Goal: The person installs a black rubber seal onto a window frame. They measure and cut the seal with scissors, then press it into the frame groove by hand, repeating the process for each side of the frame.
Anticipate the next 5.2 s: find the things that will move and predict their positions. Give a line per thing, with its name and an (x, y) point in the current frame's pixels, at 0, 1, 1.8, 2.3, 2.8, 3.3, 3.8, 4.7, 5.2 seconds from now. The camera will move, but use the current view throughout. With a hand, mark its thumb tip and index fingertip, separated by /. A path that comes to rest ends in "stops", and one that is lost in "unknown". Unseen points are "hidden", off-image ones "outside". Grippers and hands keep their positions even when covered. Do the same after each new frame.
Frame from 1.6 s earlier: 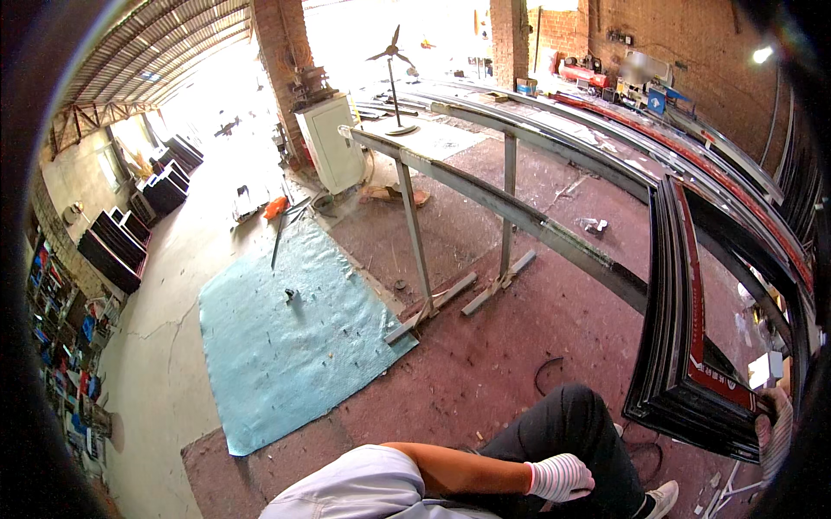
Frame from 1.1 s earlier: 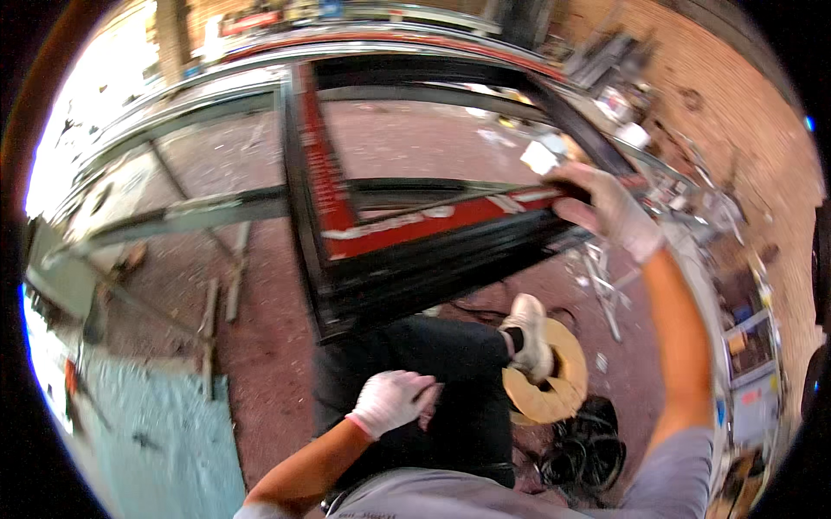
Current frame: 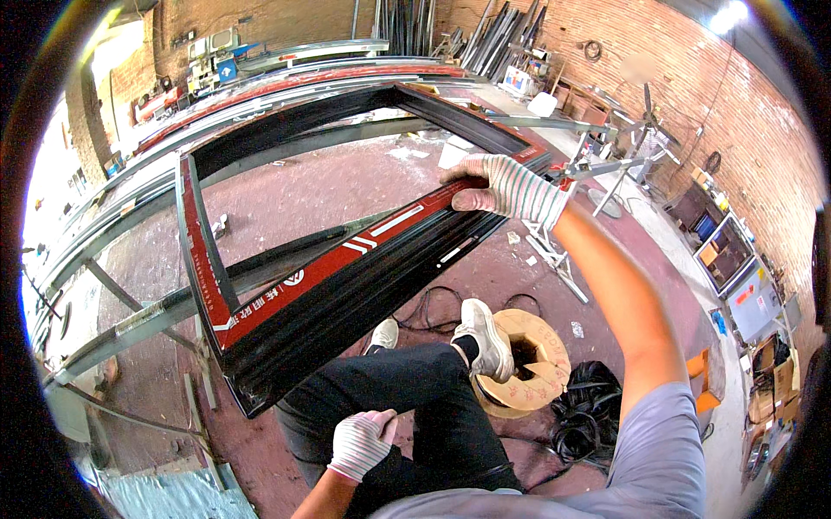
black window frame with red tape: (357, 259) (364, 217) (310, 265) (339, 295) (330, 295) stops
black rubber seal strip: hidden hidden hidden hidden hidden (418, 480) (413, 417) (295, 441) (280, 438)
left hand: (394, 421)/(392, 417) (313, 405)/(314, 400) (221, 359)/(181, 294) (256, 361)/(210, 294) (330, 392)/(325, 361) (428, 482)/(419, 461) (341, 460)/(334, 450) (243, 455)/(240, 441) (368, 456)/(372, 439)
right hand: (452, 206)/(445, 183) (252, 312)/(287, 289) (469, 220)/(438, 241) (522, 324)/(515, 328) (460, 451)/(457, 442) (432, 492)/(426, 479) (519, 365)/(517, 358) (519, 367)/(520, 357) (403, 458)/(395, 443)

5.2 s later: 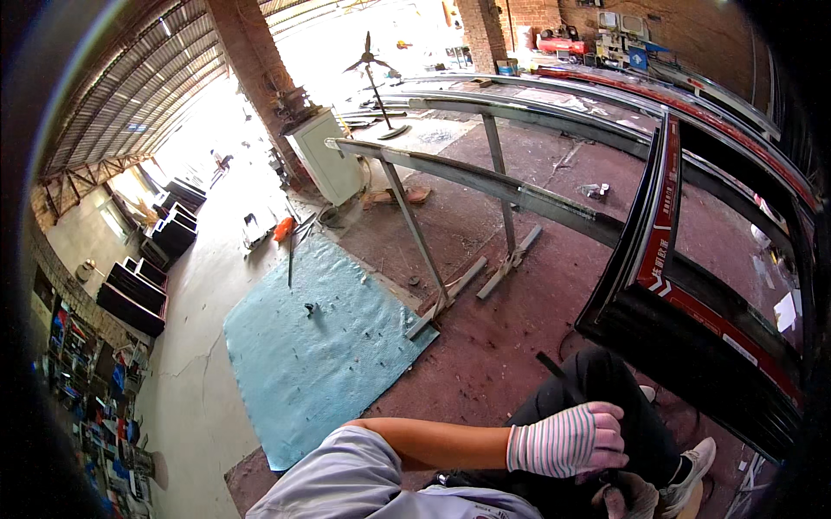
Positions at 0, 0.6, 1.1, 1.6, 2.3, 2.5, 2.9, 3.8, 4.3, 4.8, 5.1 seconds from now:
black rubber seal strip: (571, 387) (586, 454) (592, 463) (553, 472) (591, 453) (589, 457) (601, 451) (587, 457) (590, 443) (600, 449) (609, 453)
dark-handled scissors: hidden hidden hidden hidden hidden hidden hidden hidden (634, 454) (618, 475) (623, 487)
left hand: (604, 464)/(625, 458) (556, 400)/(581, 372) (576, 395)/(585, 381) (594, 401)/(599, 390) (598, 429)/(610, 417) (601, 438)/(615, 422) (612, 441)/(618, 441) (601, 417)/(605, 421) (596, 414)/(598, 414) (578, 378)/(579, 376) (598, 419)/(602, 414)
right hand: (611, 489)/(612, 475) (597, 505)/(598, 496) (593, 507)/(590, 500) (567, 508)/(566, 500) (565, 491)/(597, 458) (581, 477)/(595, 464) (580, 484)/(579, 480) (675, 389)/(685, 382) (617, 457)/(620, 453) (611, 479)/(602, 481) (611, 489)/(597, 494)

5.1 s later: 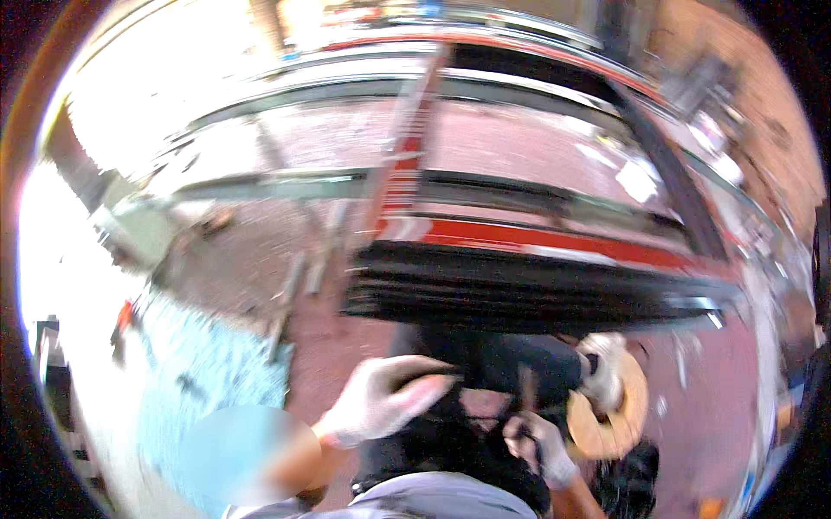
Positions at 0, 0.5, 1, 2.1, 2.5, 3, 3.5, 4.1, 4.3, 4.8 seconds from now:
black rubber seal strip: (474, 409) (463, 410) (512, 441) (561, 405) (521, 418) (501, 424) stops
dark-handled scissors: (530, 415) (531, 419) (527, 459) (557, 444) (534, 470) (529, 479) (525, 479) stops
left hand: (437, 384)/(443, 374) (463, 387)/(467, 381) (483, 409)/(479, 401) (547, 400)/(534, 404) (501, 426)/(492, 432) (488, 434)/(479, 445) (487, 435)/(476, 449) (487, 436)/(479, 448) (485, 437)/(476, 439) (484, 432)/(477, 433)
right hand: (518, 423)/(507, 433) (518, 434)/(515, 438) (511, 455)/(502, 469) (543, 456)/(527, 457) (518, 488)/(524, 486) (514, 500)/(523, 492) (504, 503)/(523, 498) (507, 505)/(513, 504) stops

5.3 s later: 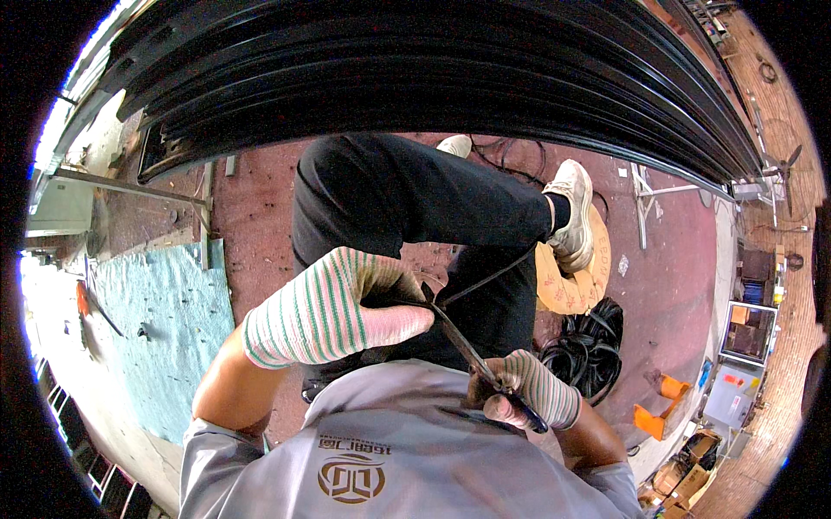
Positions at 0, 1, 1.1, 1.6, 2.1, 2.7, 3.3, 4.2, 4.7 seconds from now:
black rubber seal strip: (454, 298) (449, 297) (450, 296) (449, 297) (452, 297) (453, 296) (466, 286) (434, 281) (431, 251)
dark-handled scissors: (486, 370) (480, 372) (480, 371) (480, 370) (480, 369) (481, 371) (491, 353) (511, 257) hidden
left hand: (430, 325)/(417, 322) (422, 330)/(407, 325) (426, 329)/(408, 324) (427, 326)/(406, 321) (427, 325)/(414, 318) (429, 329)/(413, 322) (426, 304)/(419, 301) (374, 203)/(377, 196) (385, 202)/(394, 198)
right hand: (478, 394)/(474, 396) (474, 403)/(474, 397) (474, 402)/(474, 396) (470, 394)/(475, 395) (473, 381)/(469, 391) (466, 402)/(474, 396) (486, 394)/(476, 383) (482, 269)/(499, 255) (471, 193)/(484, 165)

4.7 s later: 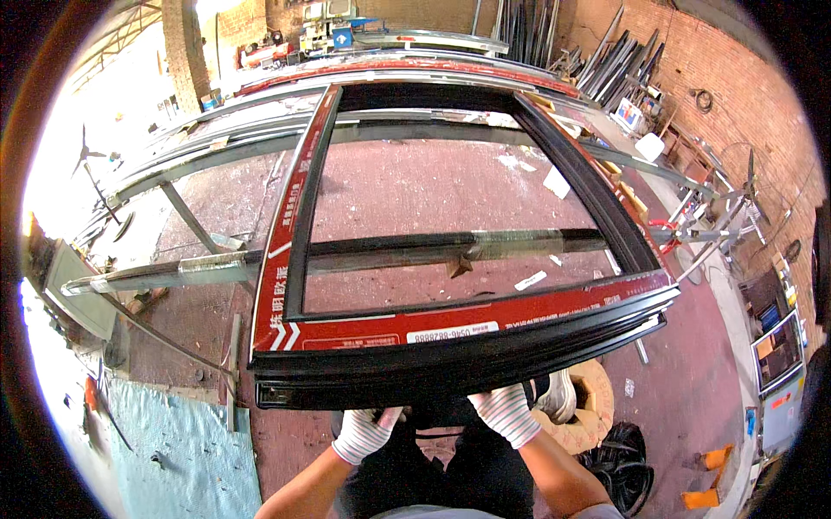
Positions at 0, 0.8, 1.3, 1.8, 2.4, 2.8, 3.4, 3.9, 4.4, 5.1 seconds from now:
black window frame with red tape: (454, 305) (454, 305) (454, 305) (454, 305) (454, 305) (454, 305) (454, 305) (454, 305) (494, 236) (518, 241)
black rubber seal strip: (435, 435) (428, 436) (486, 444) (527, 449) (519, 451) (493, 421) (491, 391) (494, 390) (493, 388) (487, 389)
left hand: (397, 404)/(404, 401) (419, 409)/(419, 402) (470, 431)/(472, 407) (569, 413)/(525, 371) (638, 288)/(635, 280) (641, 284)/(639, 277) (638, 291)/(638, 282) (633, 278)/(639, 250) (649, 281)/(622, 253) (642, 285)/(612, 263)
right hand: (461, 389)/(467, 366) (445, 426)/(443, 410) (488, 456)/(486, 446) (524, 460)/(522, 449) (498, 476)/(485, 466) (479, 474)/(467, 462) (458, 478)/(450, 470) (462, 476)/(453, 466) (464, 476)/(454, 465) (481, 470)/(474, 459)

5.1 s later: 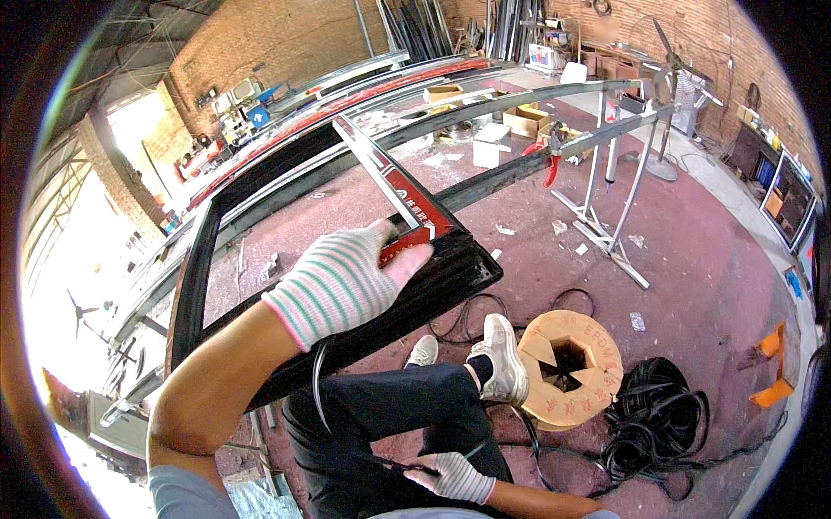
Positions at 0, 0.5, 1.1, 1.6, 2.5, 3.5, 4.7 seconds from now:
black window frame with red tape: (325, 266) (300, 265) (295, 275) (293, 277) (304, 286) (304, 282) (318, 277)
black rubber seal strip: (319, 402) (292, 433) (279, 420) (337, 384) (312, 391) (314, 387) (320, 376)
left hand: (418, 255)/(392, 246) (378, 284)/(360, 269) (372, 291)/(347, 281) (344, 326)/(323, 271) (307, 334)/(309, 319) (311, 335)/(303, 323) (319, 328)/(321, 305)
right hand: (407, 476)/(407, 466) (402, 466)/(398, 456) (393, 472)/(389, 463) (389, 435)/(383, 410) (425, 301)/(430, 237) (418, 304)/(428, 241) (429, 304)/(443, 245)

